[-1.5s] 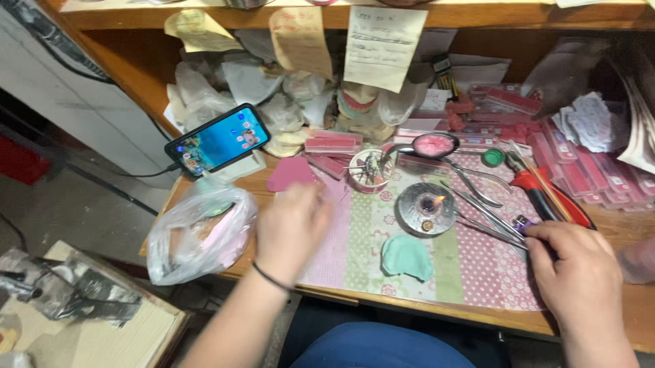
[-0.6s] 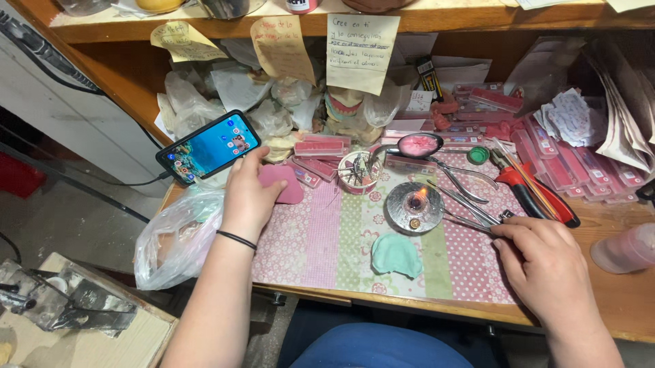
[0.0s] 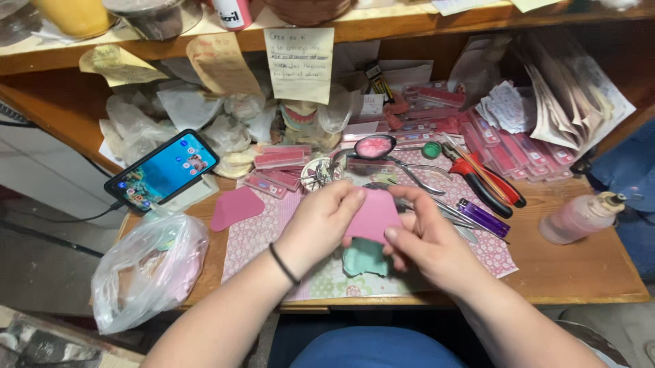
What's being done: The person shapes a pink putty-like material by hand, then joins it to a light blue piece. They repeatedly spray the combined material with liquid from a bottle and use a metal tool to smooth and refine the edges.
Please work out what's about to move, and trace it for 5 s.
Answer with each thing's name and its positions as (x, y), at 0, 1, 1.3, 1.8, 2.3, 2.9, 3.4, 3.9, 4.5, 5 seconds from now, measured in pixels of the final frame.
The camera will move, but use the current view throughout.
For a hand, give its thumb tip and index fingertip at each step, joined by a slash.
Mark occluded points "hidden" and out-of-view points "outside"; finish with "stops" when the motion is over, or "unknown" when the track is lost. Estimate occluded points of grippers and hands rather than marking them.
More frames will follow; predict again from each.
pink wax sheet: (372, 217) (395, 192) (388, 197) (369, 209) (382, 204) (406, 194) (383, 206) (384, 208) (388, 203) (387, 204)
left hand: (366, 193)/(366, 211) (342, 188)/(335, 206) (351, 201)/(343, 216) (353, 201)/(350, 215) (356, 205)/(350, 207) (345, 195)/(332, 197) (346, 194)/(335, 195) (342, 194)/(332, 193) (192, 183)/(184, 118) (189, 172)/(185, 122)
right hand: (388, 235)/(389, 195) (416, 200)/(428, 195) (410, 206)/(424, 199) (413, 201)/(423, 199) (418, 202)/(401, 197) (430, 193)/(442, 187) (409, 204)/(421, 199) (407, 207)/(417, 201) (412, 201)/(430, 198) (410, 202)/(426, 200)

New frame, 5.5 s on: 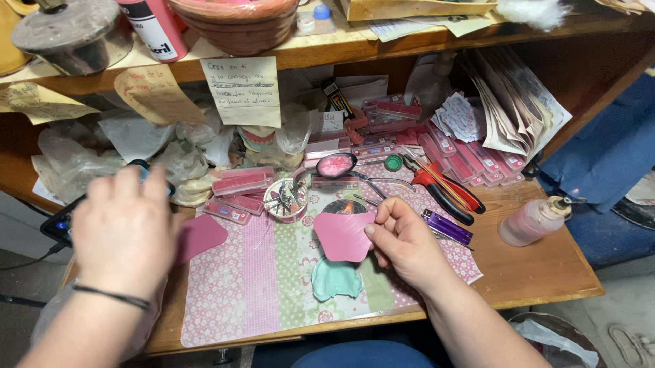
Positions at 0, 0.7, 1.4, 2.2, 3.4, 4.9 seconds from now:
pink wax sheet: (343, 234) (351, 223) (325, 229) (342, 232) (326, 219) (341, 245)
left hand: (187, 223)/(158, 167) (309, 207)/(304, 226) (305, 214)/(310, 222) (294, 210)/(271, 219) (305, 215)/(307, 224) (320, 221)/(320, 234)
right hand: (367, 228)/(381, 224) (374, 217)/(384, 212) (377, 222)/(389, 216) (366, 241)/(379, 231) (377, 221)/(388, 219) (365, 235)/(377, 226)

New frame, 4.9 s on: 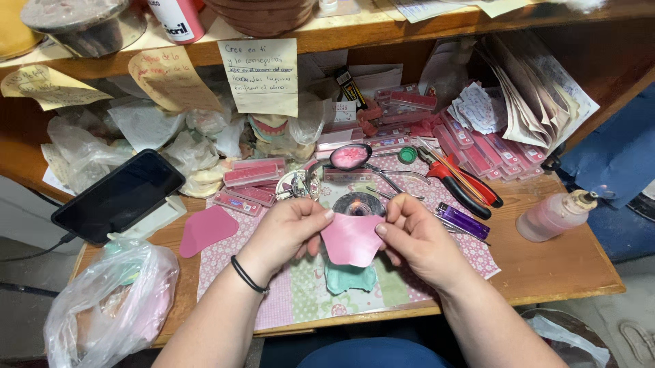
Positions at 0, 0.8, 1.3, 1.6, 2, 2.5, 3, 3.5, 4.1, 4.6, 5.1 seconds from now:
pink wax sheet: (352, 238) (356, 217) (355, 228) (368, 209) (336, 209) (341, 214) (366, 229) (381, 206) (352, 233) (343, 228) (354, 225)
left hand: (331, 213)/(331, 226) (323, 223)/(328, 220) (315, 206)/(297, 213) (314, 199)/(307, 213) (313, 205)/(316, 216) (316, 209)/(319, 218) (339, 227)/(340, 223) (309, 202)/(278, 232) (318, 203)/(326, 218) (321, 210)/(323, 218) (319, 239)/(325, 235)
right hand: (377, 228)/(390, 219) (407, 209)/(391, 211) (379, 234)/(390, 223) (391, 220)/(403, 214) (386, 218)/(399, 214) (389, 215)/(401, 214) (393, 222)/(398, 209) (403, 208)/(414, 199) (378, 232)/(388, 222) (388, 220)/(398, 212) (395, 224)/(394, 218)

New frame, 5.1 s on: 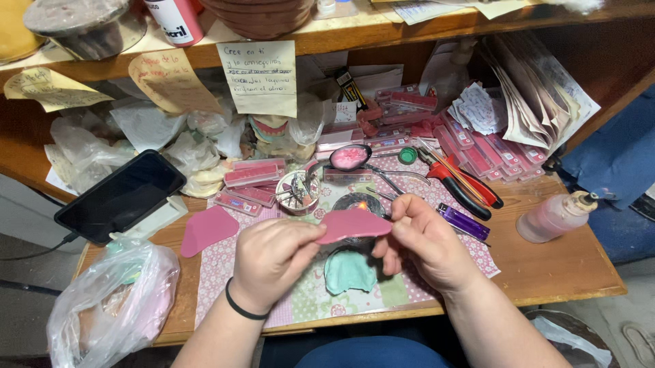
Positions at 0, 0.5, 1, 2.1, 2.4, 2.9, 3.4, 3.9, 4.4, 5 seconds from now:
pink wax sheet: (354, 225) (369, 215) (368, 213) (375, 219) (354, 217) (357, 229) (357, 225) (359, 254) (366, 212) (349, 205)
left hand: (319, 239)/(325, 235) (333, 239)/(327, 239) (320, 227)/(298, 238) (351, 232)/(349, 233) (328, 218)/(326, 211) (334, 221)/(320, 215) (339, 236)/(332, 215) (330, 238)/(334, 217) (336, 224)/(336, 222) (316, 210)/(321, 210)
right hand: (395, 224)/(394, 218) (402, 215)/(416, 206) (400, 215)/(416, 207) (409, 223)/(410, 224) (381, 232)/(382, 223) (386, 221)/(404, 211) (391, 226)/(391, 224) (396, 254)/(391, 233) (400, 212)/(395, 215) (386, 217)/(383, 215)

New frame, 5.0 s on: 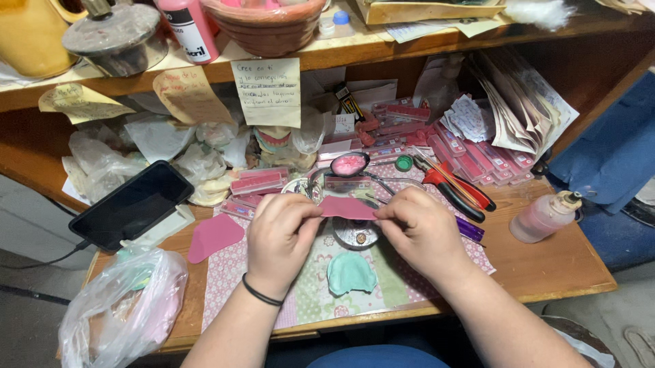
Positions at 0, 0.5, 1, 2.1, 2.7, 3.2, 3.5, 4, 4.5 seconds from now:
pink wax sheet: (347, 209) (348, 227) (351, 216) (343, 218) (344, 222) (362, 216) (361, 213) (352, 275) (355, 271)
left hand: (317, 213)/(320, 213) (319, 215)/(312, 205) (322, 220)/(325, 206) (313, 216)/(314, 213) (312, 215)/(306, 196) (328, 225)/(335, 220) (330, 222)/(334, 219) (314, 289)/(321, 282) (315, 281)/(322, 283)
right hand: (382, 219)/(379, 217) (374, 220)/(391, 206) (382, 220)/(379, 212) (371, 230)/(372, 223) (375, 225)/(382, 199) (394, 211)/(397, 203) (393, 207)/(394, 202) (393, 281)/(384, 275) (396, 271)/(392, 268)

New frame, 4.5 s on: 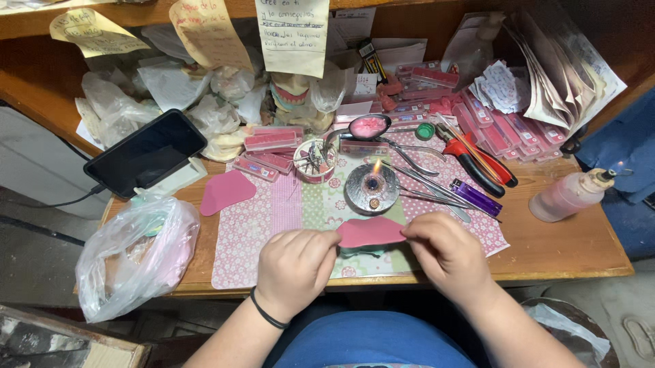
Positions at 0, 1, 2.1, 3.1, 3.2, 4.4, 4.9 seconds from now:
pink wax sheet: (369, 232) (371, 174) (330, 230) (329, 231) (329, 232) (330, 234) (337, 237)
light blue-green dental cast: (368, 251) (368, 251) (368, 251) (368, 251) (368, 251) (368, 251) (332, 255)
left hand: (328, 239)/(336, 241) (328, 169)/(329, 163) (296, 239)/(297, 243) (307, 250)/(305, 251) (307, 249)/(305, 251) (317, 255)/(281, 208) (325, 251)/(294, 203)
right hand: (411, 236)/(407, 232) (403, 175)/(407, 164) (370, 230)/(364, 239) (363, 252)/(353, 242) (362, 251)/(353, 242) (374, 252)/(378, 238) (340, 262)/(364, 217)

